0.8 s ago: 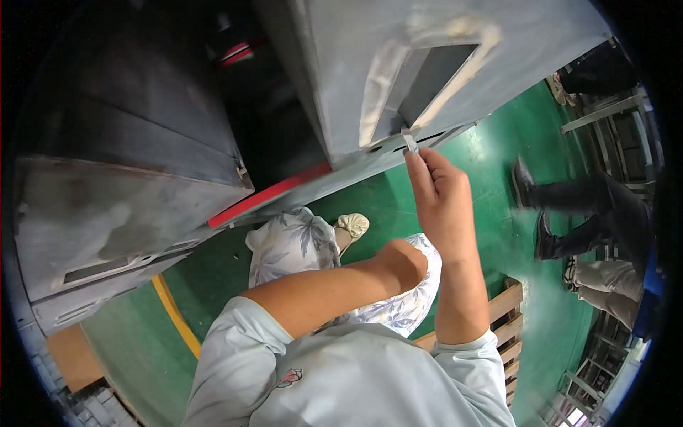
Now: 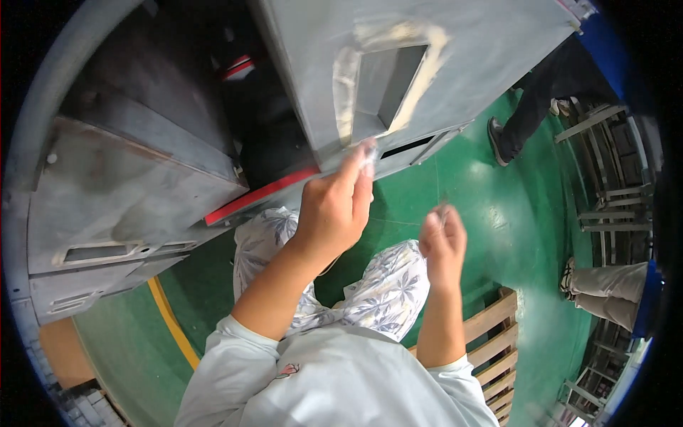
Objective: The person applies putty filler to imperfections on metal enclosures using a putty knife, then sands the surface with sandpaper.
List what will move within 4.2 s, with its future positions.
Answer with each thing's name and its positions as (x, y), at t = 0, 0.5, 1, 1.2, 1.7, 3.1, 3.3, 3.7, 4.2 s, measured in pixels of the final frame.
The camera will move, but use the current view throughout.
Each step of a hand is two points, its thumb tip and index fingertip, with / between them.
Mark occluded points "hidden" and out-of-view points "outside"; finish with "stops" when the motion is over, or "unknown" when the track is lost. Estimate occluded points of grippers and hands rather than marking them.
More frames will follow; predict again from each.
narrow metal scraper blade: (443, 211) (435, 247) (420, 250) (421, 244) (428, 246) (438, 222) (423, 200) (430, 160) (423, 189)
folded gray sandpaper: (369, 156) (383, 135) (390, 116) (387, 130) (391, 129) (383, 214) (391, 238) (416, 199) (459, 197)
left hand: (367, 175)/(368, 151) (393, 137)/(390, 134) (392, 130)/(390, 125) (391, 135)/(389, 128) (393, 140)/(395, 131) (376, 196)/(387, 192) (401, 208)/(405, 208) (416, 168)/(420, 177) (414, 192)/(421, 201)
right hand: (428, 213)/(429, 220) (424, 251)/(423, 258) (409, 254)/(409, 259) (411, 248)/(410, 253) (416, 251)/(416, 256) (447, 215)/(418, 189) (428, 203)/(409, 168) (410, 220)/(415, 199) (467, 203)/(455, 177)

